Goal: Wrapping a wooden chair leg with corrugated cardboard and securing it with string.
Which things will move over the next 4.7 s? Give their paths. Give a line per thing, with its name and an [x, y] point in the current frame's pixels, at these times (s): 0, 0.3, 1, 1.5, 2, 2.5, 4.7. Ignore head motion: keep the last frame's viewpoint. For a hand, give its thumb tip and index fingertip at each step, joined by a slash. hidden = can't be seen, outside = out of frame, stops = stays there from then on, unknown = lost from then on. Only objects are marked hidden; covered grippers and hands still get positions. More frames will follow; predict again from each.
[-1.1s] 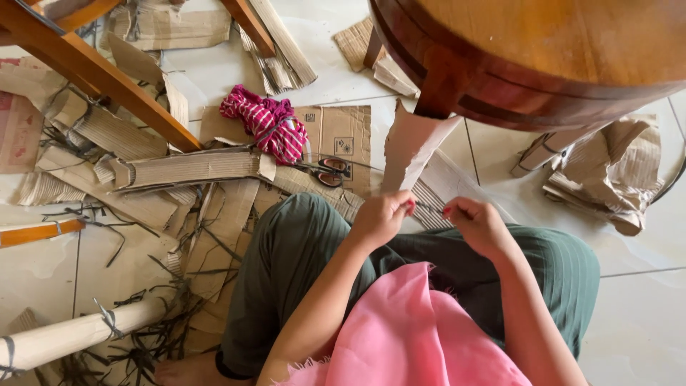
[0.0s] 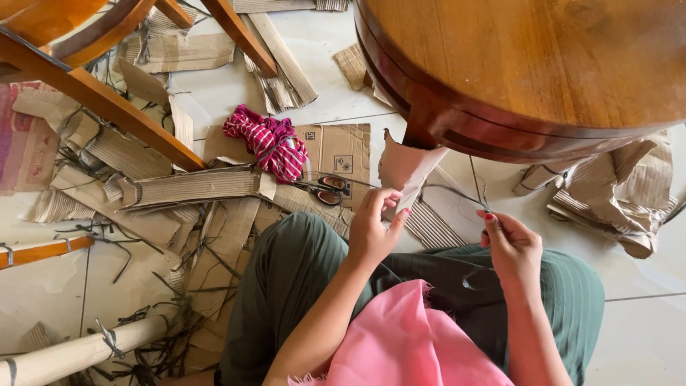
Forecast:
corrugated cardboard sheet: [404, 176] [407, 174] [419, 170] [421, 166] [416, 172] [414, 167] [416, 166]
thin black string: [479, 203] [497, 194] [465, 179] [430, 149] [393, 119] [383, 139] [413, 193]
left hand: [407, 209]/[396, 196] [413, 195]/[398, 182] [426, 183]/[403, 165] [421, 188]/[407, 168] [401, 128]/[420, 114] [380, 133]/[396, 133] [426, 189]/[429, 185]
right hand: [491, 216]/[483, 214] [495, 206]/[495, 203] [462, 158]/[458, 154] [418, 181]/[432, 167] [420, 167]/[428, 133] [415, 165]/[429, 139] [416, 201]/[418, 173]

